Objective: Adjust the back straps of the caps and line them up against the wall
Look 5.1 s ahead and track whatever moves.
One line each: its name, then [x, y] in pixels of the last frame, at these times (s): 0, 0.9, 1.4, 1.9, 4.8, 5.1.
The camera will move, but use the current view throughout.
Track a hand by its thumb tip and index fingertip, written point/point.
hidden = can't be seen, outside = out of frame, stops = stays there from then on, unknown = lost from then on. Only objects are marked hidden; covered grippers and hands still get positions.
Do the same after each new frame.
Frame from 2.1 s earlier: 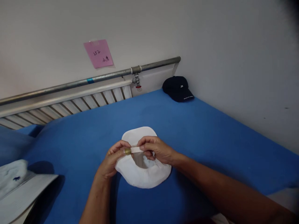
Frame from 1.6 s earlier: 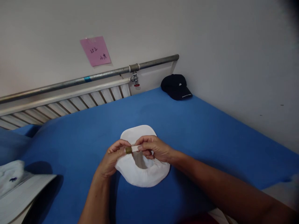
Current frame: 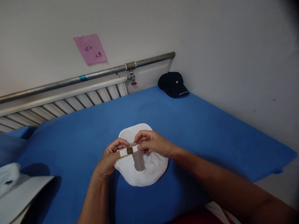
white cap with CK logo: [140, 157] [141, 159] [141, 159] [141, 159] [116, 166] [123, 143]
left hand: [129, 150]/[127, 146] [129, 153]/[130, 156] [134, 155]/[132, 161] [134, 155]/[132, 161] unknown
right hand: [137, 148]/[135, 143] [132, 152]/[136, 151] [134, 152]/[135, 154] [134, 152]/[135, 153] [138, 142]/[138, 144] [142, 134]/[138, 136]

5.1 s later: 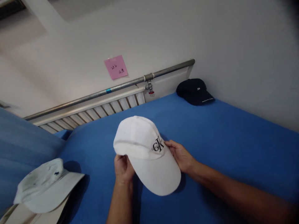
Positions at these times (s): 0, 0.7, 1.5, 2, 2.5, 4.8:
white cap with CK logo: [145, 151] [146, 154] [156, 160] [154, 157] [156, 158] [160, 159]
left hand: [125, 143]/[131, 138] [126, 147]/[127, 139] [133, 152]/[135, 142] [118, 155]/[119, 150] [122, 151]/[129, 145] [139, 146]/[145, 144]
right hand: [163, 143]/[159, 145] [170, 141]/[164, 138] [176, 127]/[164, 129] [176, 128]/[166, 131] [177, 128]/[165, 131] [176, 135]/[167, 141]

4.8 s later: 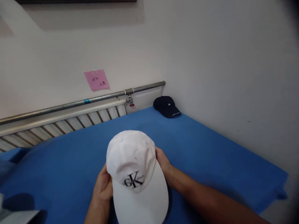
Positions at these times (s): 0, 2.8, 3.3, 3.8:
white cap with CK logo: [135, 172] [134, 173] [113, 160] [111, 159]
left hand: [116, 160]/[121, 157] [115, 162]/[121, 154] [93, 161]/[94, 155] [86, 162]/[88, 154]
right hand: [150, 146]/[142, 153] [148, 140]/[137, 141] [135, 162]/[131, 159] [133, 162]/[132, 159]

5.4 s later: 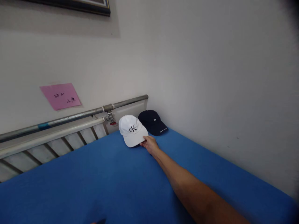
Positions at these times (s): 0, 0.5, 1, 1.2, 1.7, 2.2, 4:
right hand: [143, 133]/[142, 133] [144, 141]/[146, 134] [146, 156]/[144, 153] [130, 189]/[127, 187] outside outside/[113, 223] [126, 217]/[119, 199]

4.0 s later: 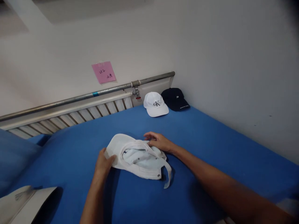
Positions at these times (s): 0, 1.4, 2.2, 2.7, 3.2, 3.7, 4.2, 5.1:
pale cap with small dark emblem: [138, 158] [130, 158] [131, 160] stops
right hand: [148, 144]/[144, 137] [138, 157]/[140, 157] [140, 146]/[137, 147] [136, 156]/[136, 156] [135, 160]/[136, 159] [135, 161]/[135, 161] stops

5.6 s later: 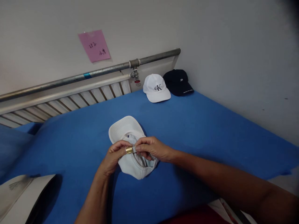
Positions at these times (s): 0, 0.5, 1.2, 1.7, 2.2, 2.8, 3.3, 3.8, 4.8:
left hand: [130, 148]/[129, 146] [130, 148]/[129, 146] [131, 147]/[130, 145] [131, 148]/[130, 146] [133, 151]/[132, 143] [133, 149]/[133, 143] [135, 149]/[134, 144] [134, 149]/[132, 143] [132, 158]/[133, 157]
right hand: [135, 148]/[136, 149] [135, 148]/[136, 149] [135, 148]/[136, 149] [136, 150]/[137, 149] [136, 146]/[137, 147] [137, 146]/[137, 145] [137, 146]/[138, 146] [138, 145]/[138, 145] [142, 157]/[140, 151]

